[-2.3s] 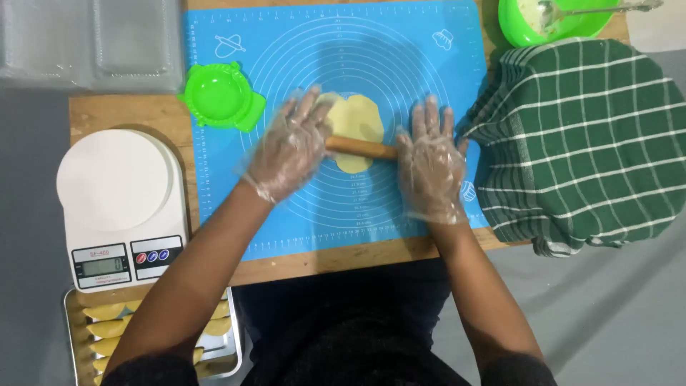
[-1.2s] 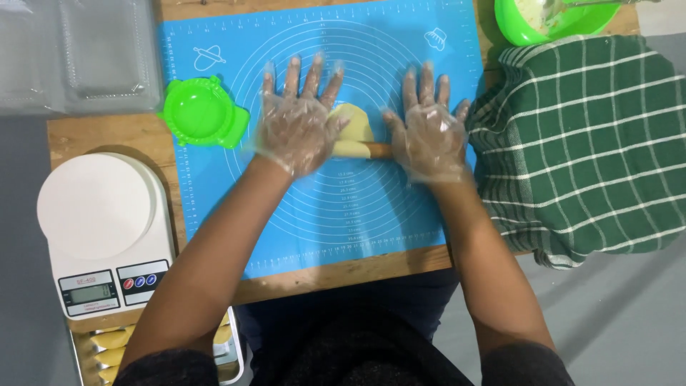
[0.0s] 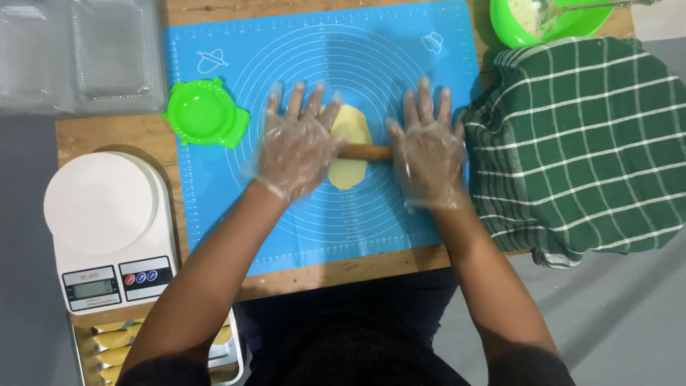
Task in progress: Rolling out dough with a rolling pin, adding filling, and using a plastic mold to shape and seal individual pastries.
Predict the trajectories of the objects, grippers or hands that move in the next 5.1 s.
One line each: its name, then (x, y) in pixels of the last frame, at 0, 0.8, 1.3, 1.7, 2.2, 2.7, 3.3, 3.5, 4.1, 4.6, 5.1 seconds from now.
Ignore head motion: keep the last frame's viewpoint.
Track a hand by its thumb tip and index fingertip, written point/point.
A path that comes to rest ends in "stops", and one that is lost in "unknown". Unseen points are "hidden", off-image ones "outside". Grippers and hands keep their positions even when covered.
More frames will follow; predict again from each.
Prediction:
wooden rolling pin: (369, 152) (357, 178) (340, 167) (330, 157) (351, 172) (320, 157) (334, 179) (333, 158) (343, 166) (341, 146) (345, 159)
yellow dough sheet: (345, 146) (334, 141) (329, 145) (328, 147) (328, 143) (323, 146) (324, 144) (328, 145) stops
left hand: (343, 137)/(337, 100) (324, 178)/(310, 162) (316, 163)/(287, 129) (294, 143)/(268, 111) (337, 198)/(310, 177) (285, 149)/(257, 114) (307, 197)/(297, 163) (293, 171)/(287, 147) (294, 171)/(293, 136) (282, 140)/(301, 124) (308, 154)/(301, 130)
right hand: (390, 122)/(409, 94) (390, 164)/(399, 131) (351, 114)/(359, 74) (343, 94)/(352, 55) (364, 122)/(372, 87) (311, 89)/(315, 44) (361, 158)/(361, 123) (363, 141)/(368, 110) (352, 185)/(373, 140) (373, 140)/(381, 104) (357, 174)/(381, 135)

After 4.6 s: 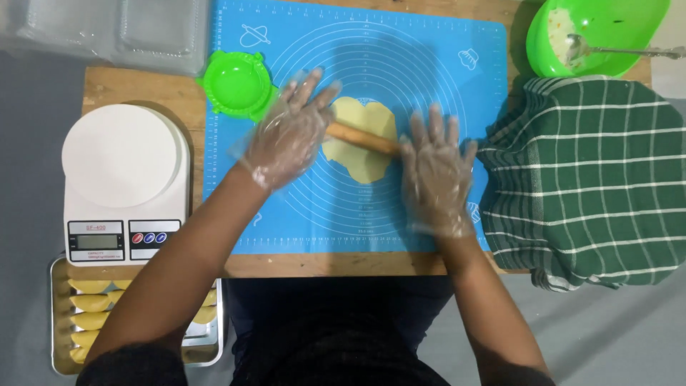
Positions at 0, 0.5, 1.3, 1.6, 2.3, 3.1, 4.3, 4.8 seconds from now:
wooden rolling pin: (371, 142) (369, 155) (370, 151) (376, 125) (367, 166) (369, 108) (378, 139) (365, 155)
left hand: (313, 126)/(333, 114) (334, 145)/(329, 121) (324, 135)/(326, 124) (362, 94)/(360, 58) (317, 167)/(316, 138) (351, 115)/(347, 81) (342, 143)/(354, 124) (349, 139)/(326, 131)
right hand: (406, 139)/(417, 107) (382, 171)/(409, 137) (399, 173)/(407, 150) (406, 129)/(430, 104) (378, 215)/(396, 173) (388, 69)/(392, 34) (391, 153)/(418, 119) (380, 189)/(406, 155)

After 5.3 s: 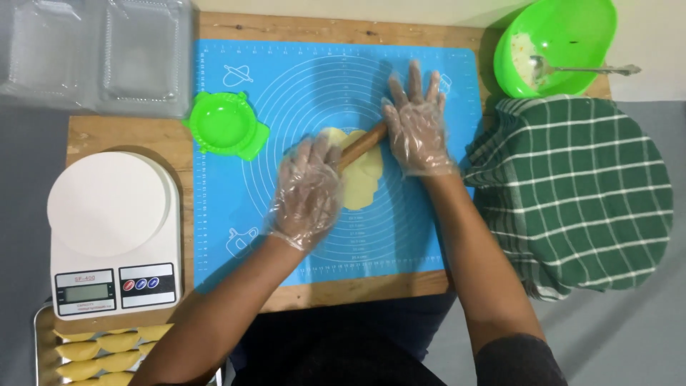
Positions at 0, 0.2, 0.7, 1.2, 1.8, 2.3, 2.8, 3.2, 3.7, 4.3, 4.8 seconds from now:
wooden rolling pin: (359, 147) (351, 140) (330, 140) (324, 126) (343, 145) (345, 166) (361, 192) (364, 209) (367, 155) (374, 211) (393, 184)
left hand: (339, 161)/(334, 149) (345, 174)/(328, 133) (326, 167)/(301, 131) (314, 165)/(303, 140) (332, 130)/(320, 90) (332, 164)/(321, 123) (336, 203)/(336, 164) (321, 212)/(318, 186) (344, 152)/(330, 121) (318, 223)/(325, 206) (251, 153)/(224, 130)
right hand: (386, 103)/(393, 72) (366, 89)/(370, 54) (324, 77)/(328, 46) (326, 59)/(328, 31) (358, 88)/(375, 59) (362, 129)/(375, 94) (370, 172)/(386, 138) (381, 213)/(389, 179) (391, 145)/(412, 120) (384, 237)/(400, 203) (420, 197)/(410, 187)

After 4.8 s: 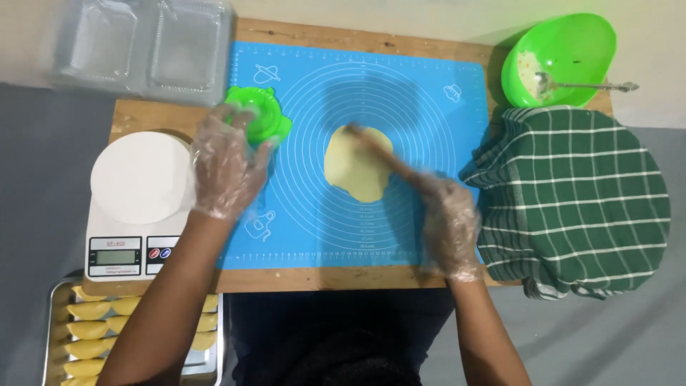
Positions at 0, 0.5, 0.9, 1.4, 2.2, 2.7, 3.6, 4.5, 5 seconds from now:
wooden rolling pin: (402, 169) (446, 145) (441, 142) stops
yellow dough sheet: (358, 163) (358, 163) (356, 163) (355, 162) (366, 162) (403, 154) (380, 143) (371, 127) (373, 127)
green plastic pastry mold: (256, 115) (263, 115) (268, 117) (272, 119) (301, 126) (371, 123) stops
left hand: (274, 141)/(252, 118) (289, 146)/(253, 96) (290, 147)/(256, 93) (296, 145)/(262, 90) (313, 150)/(291, 92) (400, 110)/(407, 112) (362, 123)/(360, 117) (349, 110)/(348, 104) (347, 105)/(347, 99)
right hand: (426, 189)/(418, 180) (420, 153)/(420, 139) (376, 138)/(384, 137) (372, 136)/(388, 131) (385, 135)/(385, 134) (420, 141)/(427, 133) (397, 118)/(401, 111) (384, 96)/(381, 91) (381, 94)/(379, 89)

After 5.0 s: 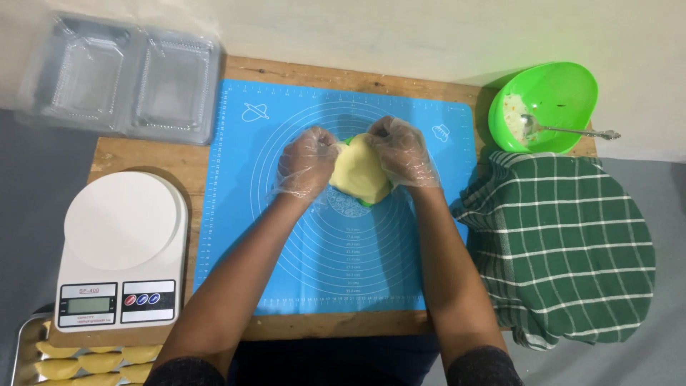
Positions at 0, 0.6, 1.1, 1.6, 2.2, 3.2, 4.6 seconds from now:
yellow dough sheet: (360, 169) (362, 170) (363, 168) (372, 167) (381, 179) (364, 160) (354, 156)
left hand: (333, 149)/(334, 142) (342, 148)/(341, 142) (347, 145)/(349, 145) (374, 153)/(379, 149) (387, 164)/(392, 154) (338, 144)/(340, 142) (329, 135)/(330, 137)
right hand: (369, 137)/(366, 132) (389, 128)/(385, 134) (379, 160)/(382, 148) (388, 153)/(385, 129) (404, 145)/(374, 127) (373, 142)/(372, 129) (360, 126)/(360, 122)

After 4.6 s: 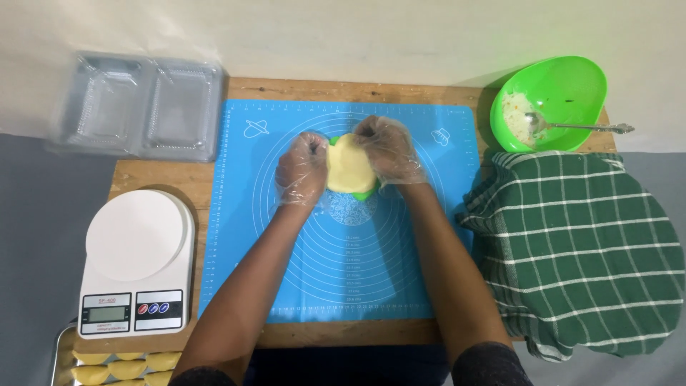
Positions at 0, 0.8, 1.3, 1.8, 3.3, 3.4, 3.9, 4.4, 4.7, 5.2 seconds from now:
yellow dough sheet: (349, 164) (348, 167) (348, 167) (350, 169) (346, 168) (347, 167) (346, 164) (351, 170) (349, 173) (324, 196)
left hand: (324, 145)/(324, 148) (326, 144)/(329, 144) (327, 148)/(330, 148) (327, 141)/(328, 143) (326, 157)/(326, 142) (331, 166)/(329, 144) (346, 189)/(339, 178) (344, 182)/(336, 169) (327, 157)/(328, 140) (331, 188)/(342, 160)
right hand: (354, 135)/(355, 131) (370, 141)/(366, 135) (369, 173)/(373, 156) (363, 157)/(371, 150) (369, 185)/(372, 163) (366, 200)/(370, 176) (363, 188)/(368, 181) (368, 182)/(380, 165) (371, 178)/(376, 160) (326, 181)/(330, 153)

